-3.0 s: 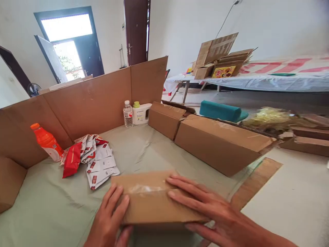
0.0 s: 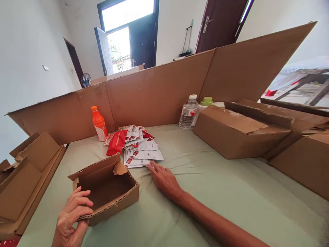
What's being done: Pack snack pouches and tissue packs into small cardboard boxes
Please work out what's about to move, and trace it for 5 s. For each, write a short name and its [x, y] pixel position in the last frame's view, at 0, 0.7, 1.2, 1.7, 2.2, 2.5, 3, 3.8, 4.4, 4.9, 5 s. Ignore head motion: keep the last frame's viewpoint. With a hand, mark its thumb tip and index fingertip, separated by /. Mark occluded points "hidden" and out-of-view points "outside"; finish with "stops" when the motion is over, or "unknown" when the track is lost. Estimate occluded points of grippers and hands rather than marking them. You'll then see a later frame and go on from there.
small cardboard box: [105, 190] hidden hidden outside [79, 207] hidden [54, 226] [69, 207] [104, 188] [89, 210] [88, 213]
white meal pouch: [140, 162] [177, 191] [186, 208] [186, 208] [186, 208] [186, 208] [186, 208] [186, 208] [190, 201] [130, 187] [108, 181]
white and brown meal pouch: [134, 135] [134, 135] [134, 135] [134, 136] [147, 147] [153, 166] [146, 127] [130, 177] [122, 201] stops
left hand: [83, 212]/[92, 217] [84, 219]/[91, 226] [84, 219]/[91, 227] unknown
right hand: [155, 173]/[147, 166] [202, 200]/[202, 207] [173, 185]/[167, 183] [140, 134]/[133, 133] [150, 141]/[149, 143] [151, 166]/[155, 164] [141, 146]/[145, 150] [115, 209]/[112, 213] [202, 220]/[183, 203] unknown

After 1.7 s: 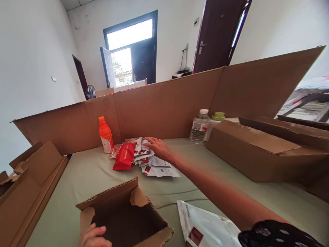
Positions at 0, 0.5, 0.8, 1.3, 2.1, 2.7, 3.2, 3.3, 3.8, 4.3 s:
small cardboard box: [121, 232] [120, 225] [120, 230] [120, 234] [115, 224] [125, 222] [131, 236] [133, 238] [131, 234] [131, 234]
white meal pouch: [208, 228] [208, 228] [208, 228] [208, 228] [208, 228] [220, 236] [150, 214] [125, 206] [125, 224] [128, 224]
white and brown meal pouch: [144, 149] [163, 164] [172, 189] [176, 147] [152, 207] [141, 234] [141, 234] [141, 234] hidden hidden
right hand: [151, 148]/[143, 146] [166, 156]/[164, 159] [168, 186]/[173, 185] [169, 166]/[171, 170] outside outside/[212, 238] unknown

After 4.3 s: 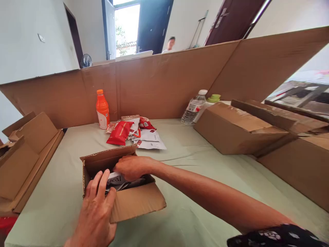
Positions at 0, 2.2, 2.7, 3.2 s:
white meal pouch: [152, 144] [161, 160] [177, 135] [122, 179]
left hand: [104, 215]/[115, 193] [107, 208]/[116, 187] [112, 213]/[117, 194] [114, 213]/[118, 195]
right hand: [127, 175]/[121, 177] [162, 158]/[163, 159] [172, 148]/[168, 155] [123, 172]/[118, 178]

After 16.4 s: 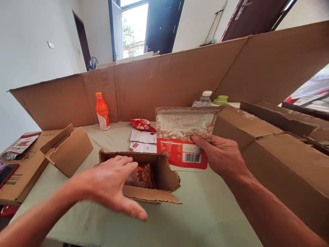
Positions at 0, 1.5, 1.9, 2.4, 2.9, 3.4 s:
cardboard box with ragged flaps: [141, 178] [140, 187] [139, 192] [139, 186] [141, 181] [134, 176]
Three Squirrels snack pouch: [185, 136] hidden [142, 158] [136, 165] [129, 169] [133, 165]
left hand: [140, 218]/[136, 167] [129, 199]/[129, 184] [120, 177]/[124, 196] [127, 167]/[127, 188] [126, 178]/[126, 187] [101, 188]/[103, 173]

